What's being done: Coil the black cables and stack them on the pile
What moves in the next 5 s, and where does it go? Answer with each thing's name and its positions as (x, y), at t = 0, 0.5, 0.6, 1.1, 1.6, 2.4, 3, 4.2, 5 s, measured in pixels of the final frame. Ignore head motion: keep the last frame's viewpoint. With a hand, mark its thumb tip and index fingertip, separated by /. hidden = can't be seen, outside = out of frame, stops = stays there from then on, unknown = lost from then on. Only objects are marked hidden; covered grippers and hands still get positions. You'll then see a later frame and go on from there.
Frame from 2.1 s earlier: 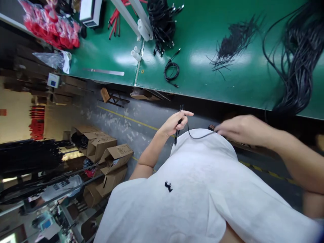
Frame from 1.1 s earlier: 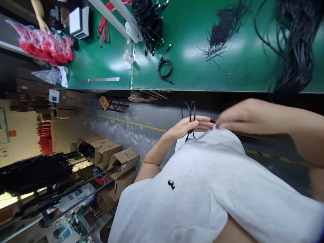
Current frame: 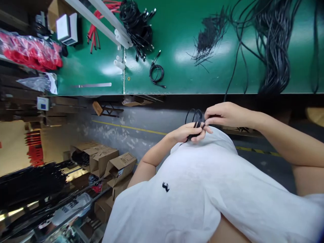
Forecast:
black cable: (195, 122) (179, 122) (179, 121) (139, 115) (192, 123) (193, 116) (169, 113) (174, 115) (193, 124)
left hand: (205, 129)/(211, 134) (157, 110)/(169, 118) (160, 111)/(174, 115) (110, 110)/(114, 98) (198, 133)/(205, 141) (200, 126)/(205, 130) (161, 105)/(170, 104) (186, 112)/(191, 115) (200, 134)/(194, 139)
right hand: (204, 121)/(207, 124) (255, 82)/(252, 86) unknown

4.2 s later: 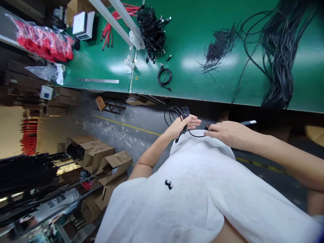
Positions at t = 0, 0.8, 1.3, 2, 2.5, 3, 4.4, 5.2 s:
black cable: (179, 117) (198, 128) (182, 117) (190, 134) (184, 115) (190, 117) (181, 122) (190, 107)
left hand: (192, 116)/(196, 119) (205, 138)/(198, 143) (182, 108)/(182, 120) (183, 137)/(191, 146) (180, 119)/(183, 124) (188, 117)/(186, 128) (179, 130)/(180, 132) (195, 112)/(193, 121)
right hand: (216, 130)/(208, 132) (194, 124)/(192, 124) (185, 120)/(187, 121) (186, 125)/(184, 125) (185, 113)/(189, 117) (189, 111)/(192, 110) (175, 128)/(181, 130) (193, 115)/(188, 116)

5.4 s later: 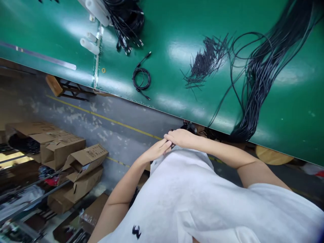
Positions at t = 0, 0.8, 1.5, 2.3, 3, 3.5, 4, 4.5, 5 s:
black cable: (172, 138) (168, 132) (179, 128) (155, 133) (157, 151) (159, 156) (163, 141) (166, 145) (162, 126)
black twist tie: hidden (204, 69) (180, 136) (161, 136) (159, 144) (160, 146) hidden hidden hidden
left hand: (171, 141)/(172, 146) (167, 135)/(168, 141) (177, 136)/(177, 142) (160, 137)/(164, 132) (160, 145)/(160, 149) (163, 147)/(165, 150) (172, 144)/(176, 131) (172, 140)/(177, 132) (157, 122)/(158, 104)
right hand: (169, 139)/(168, 139) (205, 69)/(207, 73) (175, 140)/(178, 139) (162, 140)/(162, 139) (160, 148)/(164, 146) (160, 147)/(161, 147) (172, 141)/(178, 139) (173, 134)/(179, 132) (158, 121)/(167, 118)

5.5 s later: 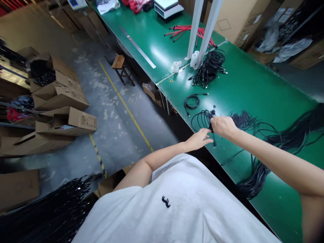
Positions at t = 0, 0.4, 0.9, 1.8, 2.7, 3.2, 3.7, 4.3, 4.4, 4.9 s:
black cable: (204, 121) (202, 140) (195, 134) (210, 131) (213, 130) (197, 97) (197, 96) (199, 92) (195, 96) (196, 100)
left hand: (208, 137)/(210, 132) (202, 131)/(201, 130) (198, 136)/(199, 128) (209, 136)/(209, 137) (201, 119)/(201, 126) (188, 96)/(190, 99) (189, 97)/(189, 99) (191, 93)/(192, 94) (188, 95)/(189, 96) (186, 100)/(187, 97)
right hand: (213, 125)/(214, 126) (201, 130)/(202, 131) (200, 134)/(199, 135) (207, 141)/(207, 149) (212, 129)/(210, 132) (201, 137)/(199, 140) (194, 135)/(192, 137) (195, 129)/(193, 131) (193, 132)/(192, 134) (193, 142)/(191, 142)

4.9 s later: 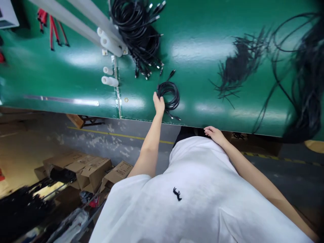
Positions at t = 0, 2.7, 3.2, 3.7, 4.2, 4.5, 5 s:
black cable: (169, 96) (172, 103) stops
black cable: hidden (213, 148) (194, 155) (205, 172) (222, 189) (206, 173) (224, 189)
left hand: (159, 97)/(155, 91) (204, 164)/(206, 162) (183, 173)/(187, 167) (190, 181)/(200, 188) (228, 197)/(226, 186) (190, 190)/(203, 191) (232, 197)/(228, 186)
right hand: (206, 130)/(204, 130) (296, 148)/(297, 138) (237, 167)/(236, 164) (246, 150)/(241, 148) (240, 194)/(233, 184) (247, 144)/(242, 143) (250, 196)/(239, 185)

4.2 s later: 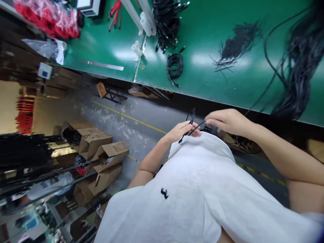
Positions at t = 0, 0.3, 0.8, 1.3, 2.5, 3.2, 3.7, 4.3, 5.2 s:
black cable: (192, 124) (185, 121) (193, 122) (190, 131) (193, 125) (196, 128) (168, 119) (182, 126) (181, 127)
left hand: (193, 123)/(198, 126) (164, 113)/(174, 116) (197, 125)/(200, 128) (180, 121)/(189, 117) (202, 133)/(205, 136) (197, 131)/(202, 139) (174, 114)/(178, 119) (164, 116)/(172, 117) (160, 118)/(169, 122)
right hand: (206, 123)/(205, 126) (232, 110)/(229, 114) (212, 120)/(209, 125) (244, 107)/(243, 111) (204, 131)/(208, 134) (208, 122)/(209, 126) (220, 144)/(220, 146) (236, 116)/(238, 120) (234, 117)/(237, 120)

